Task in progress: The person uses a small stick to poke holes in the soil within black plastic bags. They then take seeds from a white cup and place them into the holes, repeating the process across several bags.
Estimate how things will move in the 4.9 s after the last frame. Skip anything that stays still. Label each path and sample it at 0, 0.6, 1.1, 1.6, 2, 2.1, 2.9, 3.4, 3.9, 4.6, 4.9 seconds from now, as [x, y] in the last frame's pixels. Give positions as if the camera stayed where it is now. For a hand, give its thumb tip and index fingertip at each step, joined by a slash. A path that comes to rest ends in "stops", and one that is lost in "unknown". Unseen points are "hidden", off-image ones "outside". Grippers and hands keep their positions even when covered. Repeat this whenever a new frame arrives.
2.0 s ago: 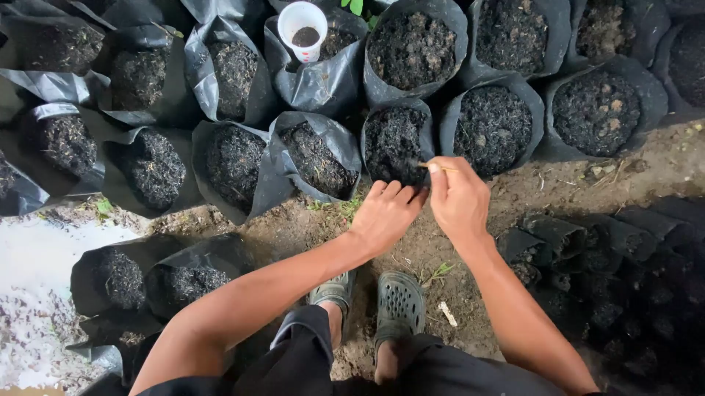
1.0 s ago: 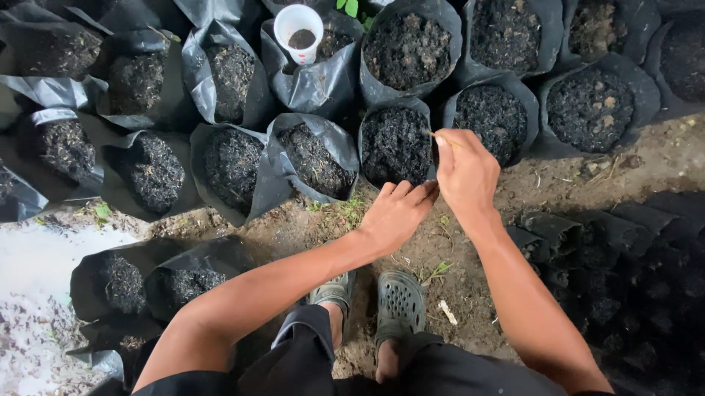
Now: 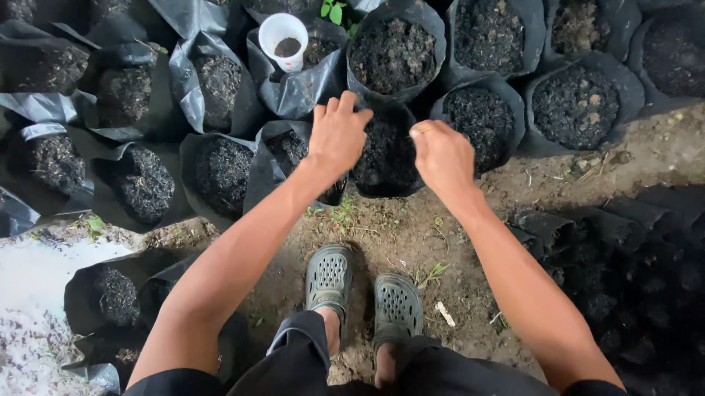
small wooden stick: [415, 134] [407, 128] [406, 116] [392, 106] [400, 117] [420, 110] [411, 112] [406, 115] [432, 119] [421, 117] [419, 122]
left hand: [362, 134]/[367, 118] [341, 134]/[368, 111] [337, 136]/[368, 108] [340, 138]/[367, 107] [343, 134]/[367, 109] [358, 122]/[367, 121] [387, 105]/[408, 104] [378, 99]/[412, 104] [400, 112]/[413, 120] stops
right hand: [413, 132]/[414, 134] [409, 123]/[405, 125] [399, 119]/[397, 119] [386, 107]/[386, 115] [394, 112]/[393, 115] [418, 109]/[415, 112] [415, 111]/[415, 118] [408, 114]/[405, 121] [430, 121]/[430, 122] [424, 117]/[421, 125] [427, 120]/[421, 128]

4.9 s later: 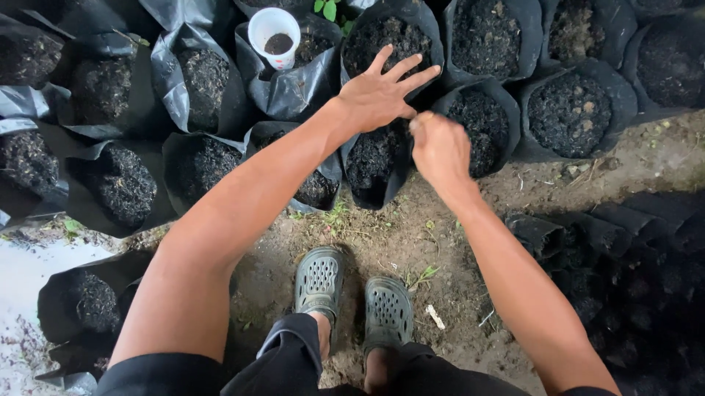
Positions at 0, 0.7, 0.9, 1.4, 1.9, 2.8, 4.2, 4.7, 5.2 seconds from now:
small wooden stick: [414, 124] [427, 125] [429, 117] [375, 112] [374, 135] [387, 162] [412, 174] [414, 158] [415, 147]
left hand: [390, 112]/[410, 118] [391, 112]/[421, 112] [373, 95]/[395, 96] [336, 146]/[347, 117] [332, 156]/[346, 118] [351, 208]/[360, 205] [390, 210]/[392, 207] [394, 204]/[404, 197] [395, 203]/[406, 196]
right hand: [422, 123]/[416, 131] [430, 121]/[421, 126] [427, 117]/[422, 120] [369, 115]/[365, 117] [375, 131]/[369, 132] [391, 161]/[386, 158] [418, 174]/[409, 174] [420, 158]/[412, 156] [411, 146]/[404, 144]

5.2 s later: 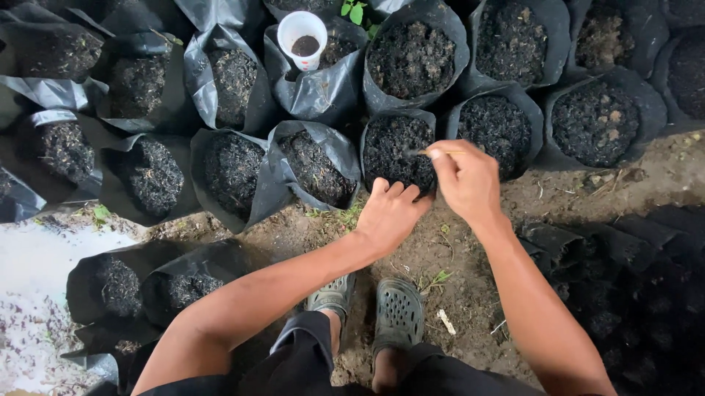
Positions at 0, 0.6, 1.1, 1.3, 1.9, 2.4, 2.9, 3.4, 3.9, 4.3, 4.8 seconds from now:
small wooden stick: [436, 152] [438, 131] [419, 131] [410, 141] [401, 155] [417, 172] [407, 178] [415, 173] [409, 171] [422, 169] [432, 185]
left hand: [413, 206]/[424, 201] [369, 154]/[370, 144] [353, 159]/[366, 127] [353, 164]/[366, 127] [349, 161]/[366, 126] [349, 162]/[367, 127] [350, 160]/[370, 128] [348, 161]/[368, 129] [349, 162]/[369, 129] [349, 163]/[368, 129] [383, 210]/[386, 195]
right hand: [433, 151]/[426, 148] [445, 129]/[438, 126] [427, 128]/[416, 122] [414, 144]/[405, 139] [405, 157]/[394, 149] [423, 171]/[416, 168] [405, 179]/[398, 173] [422, 175]/[411, 169] [405, 172]/[399, 169] [423, 167]/[413, 161] [434, 189]/[423, 188]

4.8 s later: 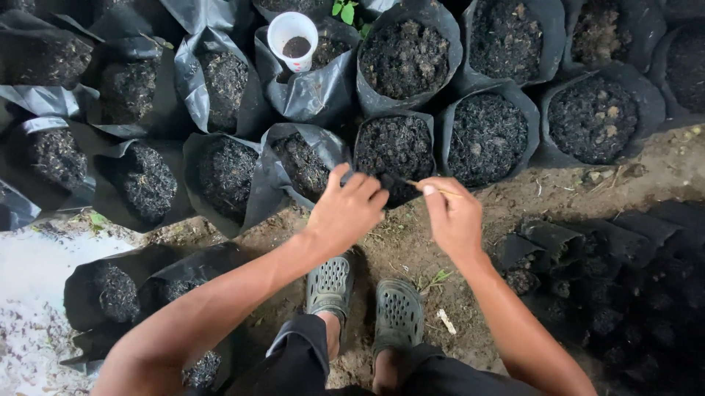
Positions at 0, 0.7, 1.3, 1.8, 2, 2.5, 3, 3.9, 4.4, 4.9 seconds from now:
small wooden stick: [427, 187] [444, 173] [443, 143] [429, 132] [417, 127] [386, 176] [399, 190] [437, 179] [418, 167] [296, 179]
left hand: [379, 212]/[381, 197] [406, 217]/[416, 206] [376, 151]/[382, 144] [353, 156]/[369, 124] [352, 152]/[367, 122] [345, 161]/[368, 125] [349, 164]/[367, 129] [350, 164]/[367, 127] [345, 154]/[355, 127] [303, 208]/[315, 204]
right hand: [429, 191]/[418, 189] [452, 167]/[447, 167] [448, 140]/[443, 137] [433, 125]/[425, 120] [423, 123]/[418, 119] [385, 176]/[380, 173] [401, 190]/[395, 186] [440, 175]/[437, 177] [422, 166]/[422, 160] [316, 177]/[321, 176]

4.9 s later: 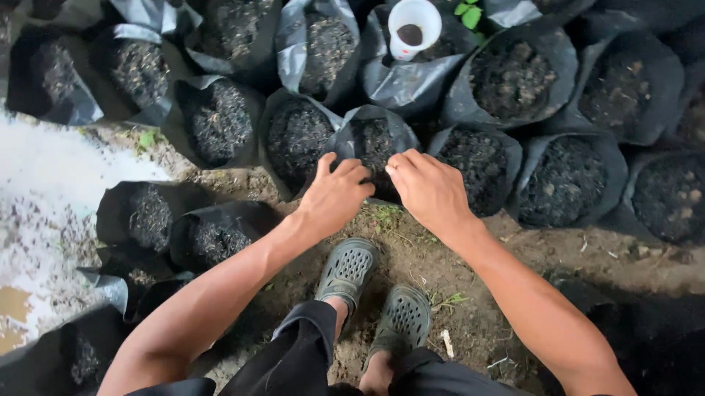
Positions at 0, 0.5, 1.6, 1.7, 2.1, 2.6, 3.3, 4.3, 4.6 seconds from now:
small wooden stick: [391, 167] hidden hidden hidden hidden [471, 191] stops
white plastic seed cup: [413, 29] [413, 29] [402, 20] [412, 28] [485, 150] [484, 257] [484, 255] [442, 168] [431, 167]
left hand: [356, 193]/[368, 192] [365, 197]/[361, 190] [392, 54]/outside [402, 66]/[399, 3] [468, 180]/[474, 117] [469, 277]/[495, 229] [470, 273]/[495, 224] [447, 188]/[427, 120] [439, 185]/[414, 118]
right hand: [390, 168]/[393, 168] [380, 168]/[387, 166] [413, 41]/[413, 32] [419, 54]/[421, 44] [499, 186]/[492, 169] [487, 253]/[487, 255] [483, 254]/[484, 263] [579, 183]/[563, 183] [575, 157]/[557, 157]

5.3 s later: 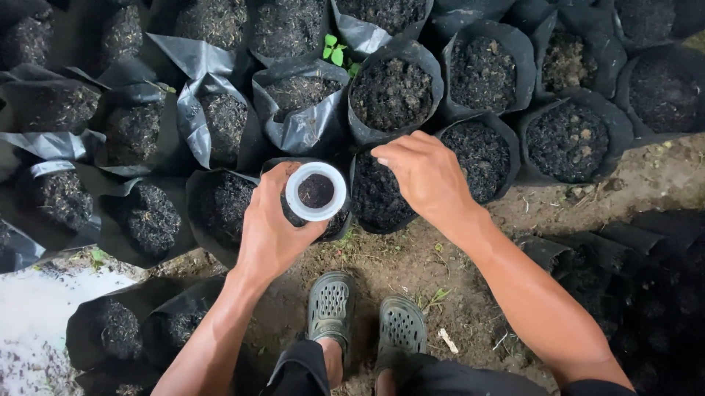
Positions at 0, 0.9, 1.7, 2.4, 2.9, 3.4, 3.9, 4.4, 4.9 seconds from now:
white plastic seed cup: [315, 191] [353, 193] [393, 234] [314, 180] [326, 186] [327, 188] [333, 190] [372, 207] [400, 234]
left hand: [325, 212]/[292, 161] [362, 213]/[342, 162] [386, 254]/[391, 203] [325, 198]/[290, 145] [333, 206]/[304, 154] [333, 210]/[305, 160] [338, 212]/[311, 161] [369, 230]/[364, 178] [397, 256]/[398, 204]
right hand: [384, 153]/[372, 158] [427, 173]/[425, 171] [394, 229]/[394, 230] [384, 174]/[377, 172] [387, 211]/[375, 215] [416, 217]/[410, 224] [416, 195]/[407, 198] [407, 201]/[401, 199] [402, 231]/[404, 231]

